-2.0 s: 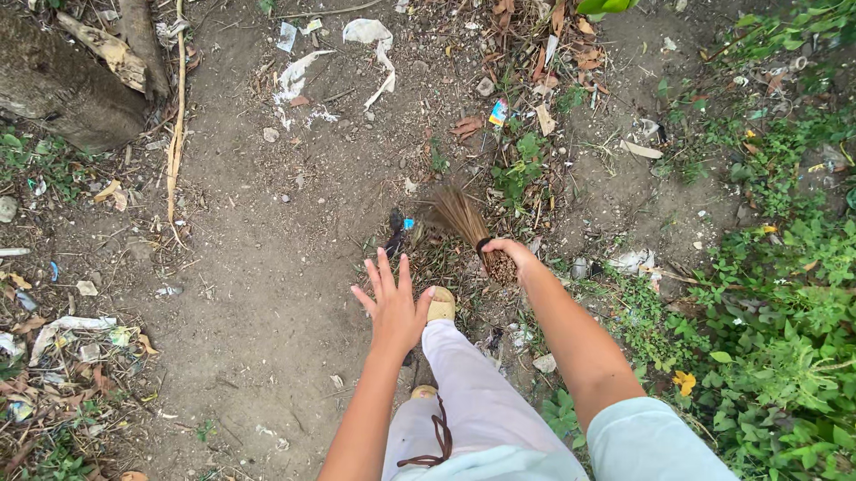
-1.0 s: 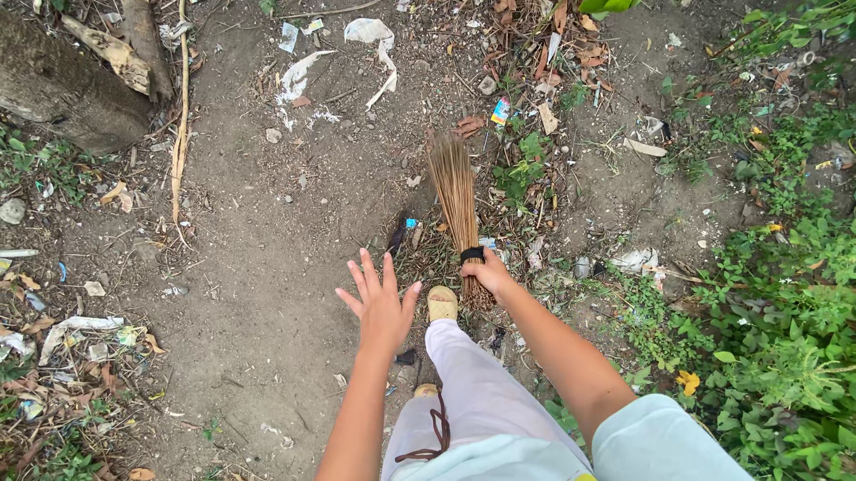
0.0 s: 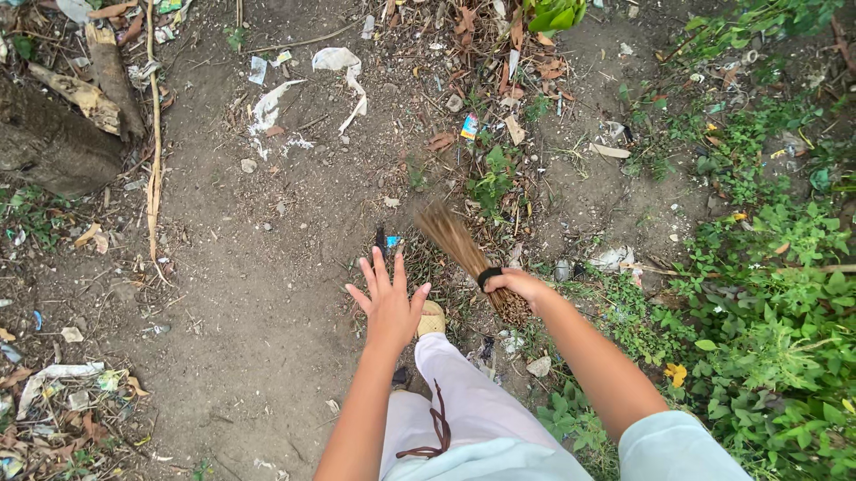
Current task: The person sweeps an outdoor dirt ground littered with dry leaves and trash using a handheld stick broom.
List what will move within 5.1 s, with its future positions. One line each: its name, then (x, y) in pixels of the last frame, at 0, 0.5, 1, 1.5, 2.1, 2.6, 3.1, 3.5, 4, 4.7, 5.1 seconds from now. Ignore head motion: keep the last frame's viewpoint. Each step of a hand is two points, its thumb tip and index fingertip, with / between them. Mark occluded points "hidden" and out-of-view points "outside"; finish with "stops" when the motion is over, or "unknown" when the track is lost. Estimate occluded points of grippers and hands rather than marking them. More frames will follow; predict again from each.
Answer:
stick broom with black band: (471, 261) (468, 232) (491, 293) (445, 205) (453, 220) (451, 201) (436, 154) (431, 159) (463, 144) (466, 133) (482, 105)
left hand: (427, 286)/(396, 255) (432, 294)/(401, 260) (447, 254)/(423, 218) (434, 226)/(417, 192) (418, 213)/(400, 183) (412, 196)/(394, 168) (409, 194)/(392, 167) (420, 178)/(403, 147) (414, 150)/(390, 124) (435, 120)/(409, 94) (442, 118)/(417, 94)
right hand: (488, 288)/(487, 282) (475, 280)/(477, 268) (487, 327)/(489, 324) (444, 261)/(454, 245) (436, 244)/(442, 242) (435, 244)/(443, 238) (432, 207)/(451, 187) (428, 212)/(432, 200) (468, 167)/(478, 168) (472, 159)/(474, 164) (488, 150)/(498, 142)

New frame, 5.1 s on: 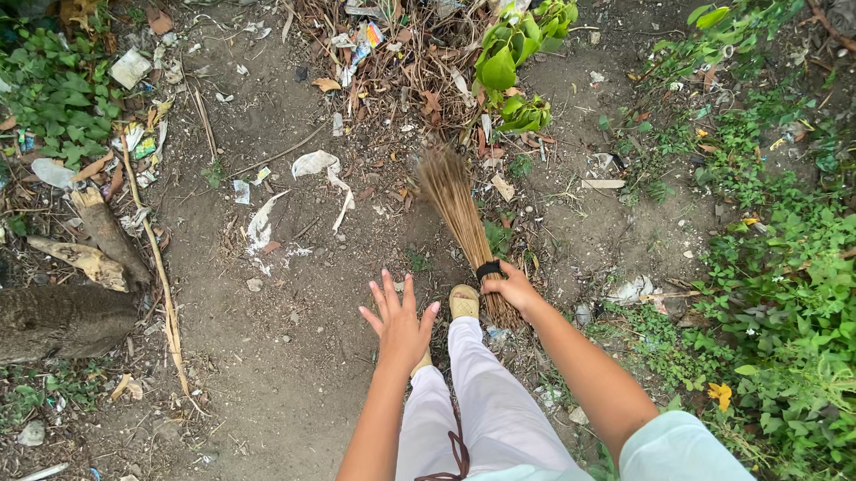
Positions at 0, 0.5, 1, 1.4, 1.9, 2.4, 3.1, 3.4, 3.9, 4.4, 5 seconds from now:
stick broom with black band: (469, 238) (452, 236) (446, 248) (449, 224) (469, 281) (503, 240) (555, 218) (571, 197) (555, 233) (534, 200) (559, 222)
left hand: (436, 305)/(406, 278) (439, 303)/(409, 277) (439, 300)/(407, 272) (441, 303)/(409, 276) (463, 305)/(432, 272) (498, 314)/(465, 260) (546, 277)/(516, 218) (541, 217)/(520, 167) (540, 215)/(540, 173) (541, 200)/(532, 171) (555, 189)/(536, 164)
right hand: (486, 289)/(493, 266) (459, 268)/(463, 261) (464, 301)/(466, 276) (459, 257)/(460, 250) (485, 308)/(483, 306) (504, 272)/(501, 271) (573, 227)/(560, 233) (595, 209)/(576, 209) (562, 257)/(549, 255) (532, 215)/(526, 216) (543, 231)/(537, 236)

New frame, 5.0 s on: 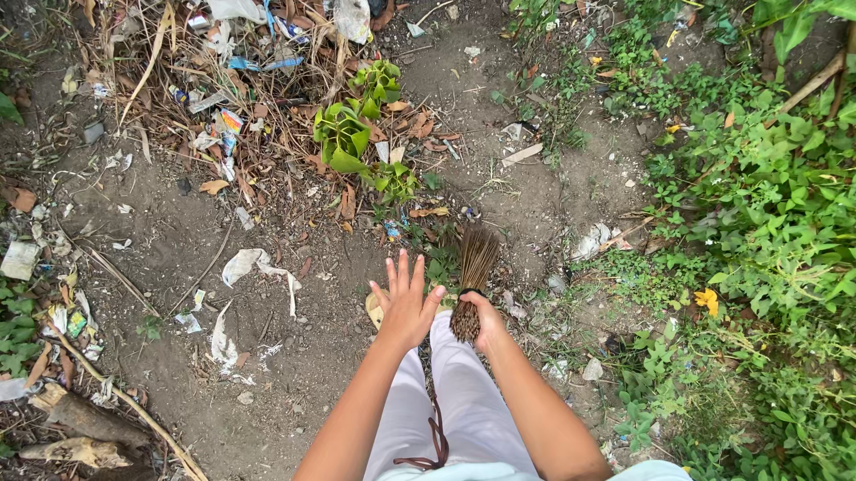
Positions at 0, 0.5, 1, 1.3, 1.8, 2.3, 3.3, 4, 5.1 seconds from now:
stick broom with black band: (473, 278) (442, 267) (452, 279) (453, 252) (468, 265) (467, 289) (486, 266) (501, 251) (481, 249)
right hand: (462, 295)/(459, 300) (465, 315)/(458, 306) (457, 299)/(457, 304) (465, 303)/(463, 293) (465, 284)/(462, 287) (468, 325)/(467, 320) (490, 300)/(492, 294) (502, 304)/(505, 291) (472, 270)/(472, 272)

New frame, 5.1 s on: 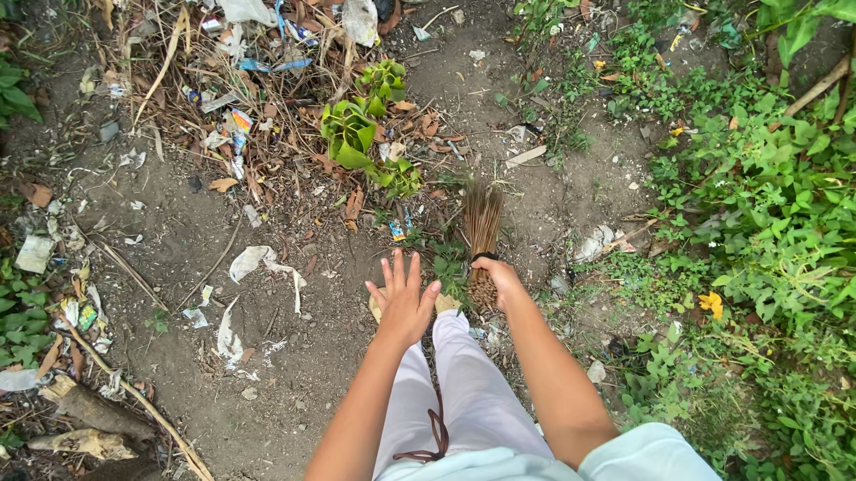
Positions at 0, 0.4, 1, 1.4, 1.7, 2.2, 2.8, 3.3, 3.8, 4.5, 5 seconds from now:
stick broom with black band: (483, 243) (414, 237) (450, 219) (440, 203) (456, 165) (488, 137) (428, 49) (464, 91) (370, 51) outside (224, 49)
left hand: (437, 283)/(414, 255) (420, 287)/(396, 260) (397, 282)/(377, 241) (401, 271)/(385, 225) (403, 217)/(384, 177) (442, 104)/(421, 78) (428, 55)/(399, 37) (409, 46)/(378, 34) (403, 40)/(372, 28) (366, 29)/(329, 18) (272, 109)/(236, 101)
right hand: (474, 264)/(473, 266) (422, 262)/(421, 258) (459, 256)/(460, 252) (448, 241)/(447, 239) (463, 199)/(458, 201) (480, 154)/(476, 162) (473, 91)/(462, 91) (453, 107)/(454, 117) (401, 96)/(396, 92) (399, 24)/outside (291, 113)/(288, 87)

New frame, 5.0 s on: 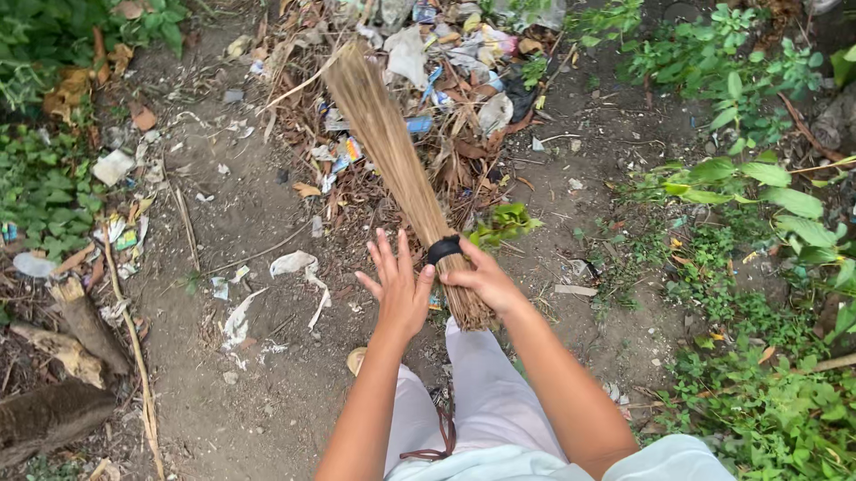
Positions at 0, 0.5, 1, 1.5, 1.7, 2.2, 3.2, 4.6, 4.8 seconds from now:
stick broom with black band: (415, 194) (285, 328) (336, 277) (311, 355) (334, 311) (242, 337) outside outside outside
left hand: (430, 263)/(400, 232) (304, 342)/(278, 322) (268, 366)/(247, 348) (267, 366)/(244, 348) (279, 370)/(254, 352) (237, 402)/(190, 380) outside outside outside
right hand: (445, 277)/(446, 237) (323, 342)/(321, 343) (342, 328)/(349, 312) (328, 365)/(331, 368) (354, 321)/(353, 326) (268, 362)/(267, 364) outside outside outside

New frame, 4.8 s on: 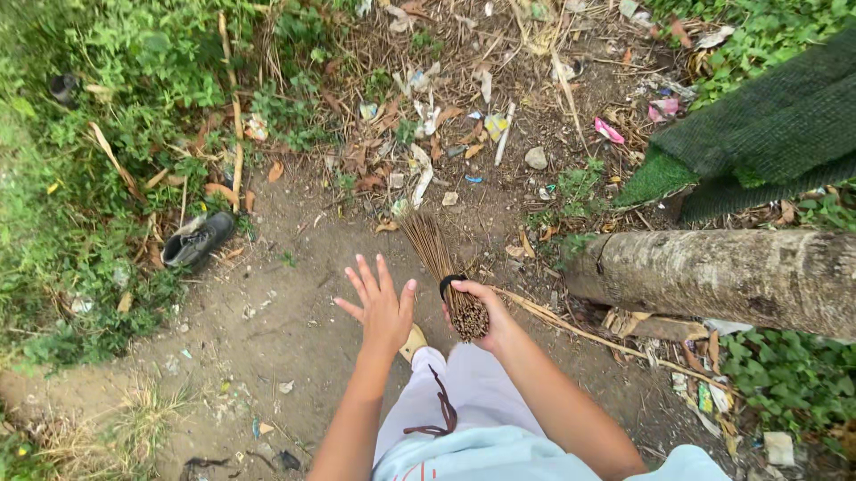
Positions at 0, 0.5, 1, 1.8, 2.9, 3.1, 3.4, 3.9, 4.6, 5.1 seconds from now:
stick broom with black band: (444, 273) (355, 258) (377, 197) (324, 170) (314, 141) (349, 133) (398, 149) (442, 208) (500, 239) (488, 194)
left hand: (412, 282)/(377, 258) (349, 246)/(320, 237) (347, 181)/(322, 176) (295, 109)/(274, 96) (260, 85)/(250, 74) (276, 87)/(269, 78) (318, 86)/(317, 73) (373, 118)/(376, 98) (432, 139)/(436, 116) (457, 145)/(458, 124)
right hand: (459, 287)/(450, 299) (370, 278)/(365, 284) (388, 198)/(388, 205) (324, 172)/(324, 182) (321, 149)/(320, 157) (349, 148)/(354, 152) (386, 180)/(404, 184) (433, 207)/(429, 211) (475, 240)/(475, 249) (469, 231)/(482, 241)

